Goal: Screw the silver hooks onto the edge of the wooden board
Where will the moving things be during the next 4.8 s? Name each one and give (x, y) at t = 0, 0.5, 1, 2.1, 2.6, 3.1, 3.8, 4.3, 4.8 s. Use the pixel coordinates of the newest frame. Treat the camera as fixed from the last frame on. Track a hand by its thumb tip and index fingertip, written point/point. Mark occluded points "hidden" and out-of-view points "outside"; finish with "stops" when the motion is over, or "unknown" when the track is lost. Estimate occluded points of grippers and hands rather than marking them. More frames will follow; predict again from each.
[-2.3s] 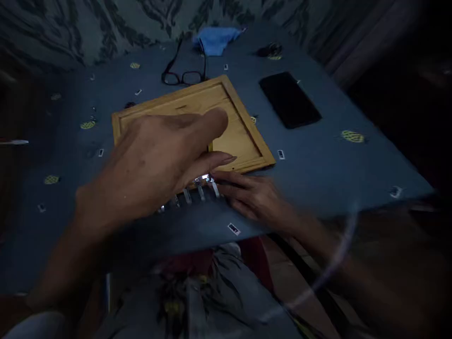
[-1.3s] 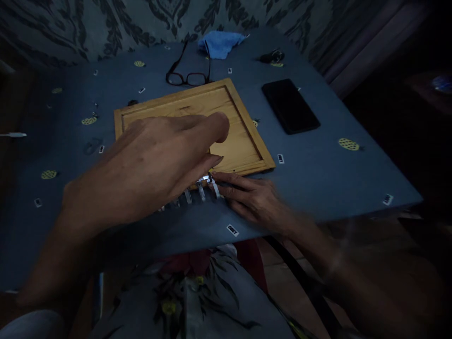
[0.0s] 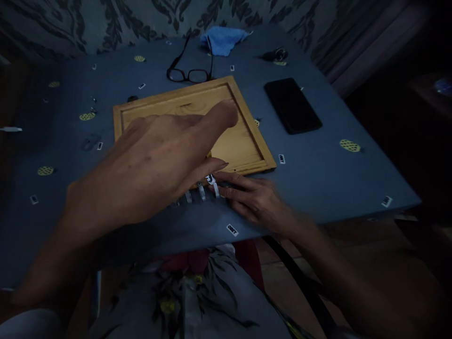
yellow and black screwdriver: (209, 154) hidden hidden (210, 163) (188, 140) (170, 136) (191, 167) hidden hidden
left hand: (219, 157)/(227, 134) (218, 158)/(231, 144) (220, 155)/(229, 146) (199, 156)/(232, 148) (219, 151)/(221, 108) (165, 128)/(189, 115) (189, 155)/(218, 138) (214, 171)/(235, 154) (209, 168)/(228, 155)
right hand: (231, 194)/(211, 189) (231, 196)/(210, 194) (221, 197)/(213, 196) stops

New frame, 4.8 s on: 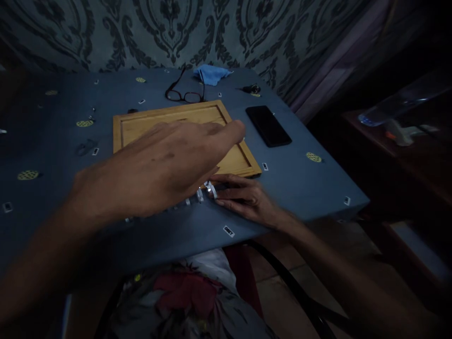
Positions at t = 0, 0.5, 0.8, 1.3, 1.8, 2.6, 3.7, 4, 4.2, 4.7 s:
right hand: (217, 202)/(210, 200) (217, 202)/(211, 200) (216, 202)/(210, 201) (216, 202)/(210, 201) (216, 202)/(209, 199) (216, 202)/(209, 199) (216, 169)/(218, 159) (224, 167)/(214, 146) (223, 165)/(214, 157) (218, 162)/(216, 162)

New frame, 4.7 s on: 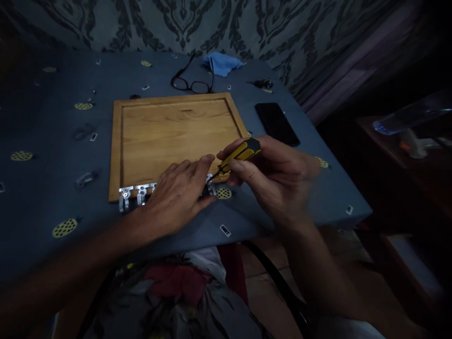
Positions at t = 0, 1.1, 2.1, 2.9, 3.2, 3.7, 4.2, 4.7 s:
yellow and black screwdriver: (235, 157) (262, 152) (236, 158) (254, 163) (246, 167) (239, 168) (242, 168) (244, 167)
right hand: (223, 158)/(219, 158) (270, 140)/(258, 134) (228, 155)/(228, 153) (253, 156)/(262, 161) (240, 163)/(248, 164) (224, 172)/(223, 159) (215, 171)/(228, 170) (225, 173)/(226, 169)

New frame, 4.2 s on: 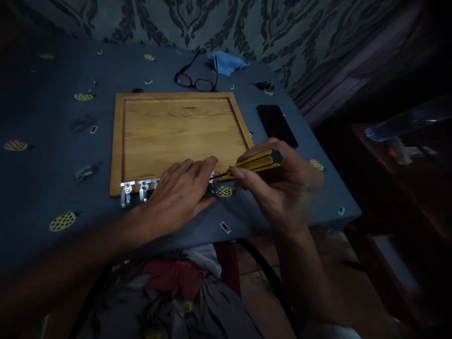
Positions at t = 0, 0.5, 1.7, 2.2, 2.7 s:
yellow and black screwdriver: (249, 166) (253, 165) (280, 140) (238, 133) (225, 129)
right hand: (222, 167)/(234, 167) (233, 170)/(233, 166) (289, 122)/(276, 134) (258, 124)/(246, 126) (233, 158)/(220, 149)

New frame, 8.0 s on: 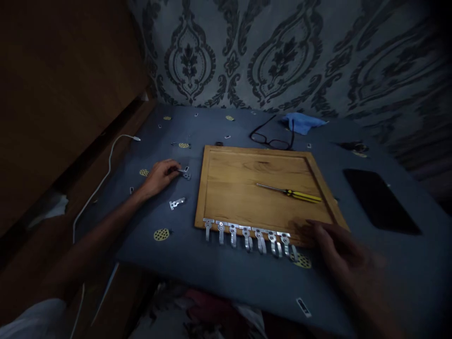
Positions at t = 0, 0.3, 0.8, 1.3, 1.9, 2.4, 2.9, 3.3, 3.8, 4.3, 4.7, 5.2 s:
silver metal hook: (184, 172) (194, 188) (231, 219) (240, 243) (236, 252) (241, 256) (242, 273) (251, 270) (305, 272) (315, 251) stops
left hand: (178, 173)/(181, 172) (186, 177)/(192, 178) (217, 201)/(230, 208) (230, 253)/(238, 255) (232, 271)/(239, 272) (236, 275)/(245, 268) (247, 289)/(244, 258) (255, 281)/(254, 255) (309, 302)/(299, 258) (290, 266)/(309, 232) (299, 266)/(313, 232) (300, 265)/(316, 231)
right hand: (312, 224)/(306, 226) (311, 230)/(305, 225) (235, 244)/(223, 236) (264, 252)/(249, 250) (242, 258)/(240, 253) (248, 253)/(239, 256) (254, 271)/(237, 269) (264, 296)/(255, 287) (320, 294)/(316, 308) (328, 260)/(316, 273) (329, 257)/(317, 272) (332, 256)/(320, 272)

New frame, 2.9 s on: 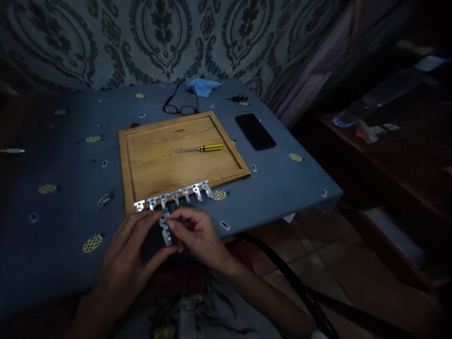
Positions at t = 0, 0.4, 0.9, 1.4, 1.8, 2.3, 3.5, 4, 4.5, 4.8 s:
silver metal hook: (166, 229) (177, 222) (214, 201) (221, 184) (219, 182) (219, 181) (218, 180) (218, 180) (218, 184) (218, 184)
left hand: (169, 238)/(165, 216) (179, 228)/(175, 210) (215, 219)/(205, 193) (211, 203)/(212, 172) (217, 200)/(215, 171) (218, 199)/(218, 169) (216, 193)/(218, 169) (217, 195)/(217, 170) stops
right hand: (161, 221)/(163, 228) (180, 235)/(178, 233) (219, 210)/(221, 220) (222, 185)/(225, 198) (222, 182)/(224, 197) (222, 181)/(225, 196) (219, 182)/(226, 195) (219, 182)/(226, 195) (229, 186)/(225, 188) (231, 194)/(216, 185)

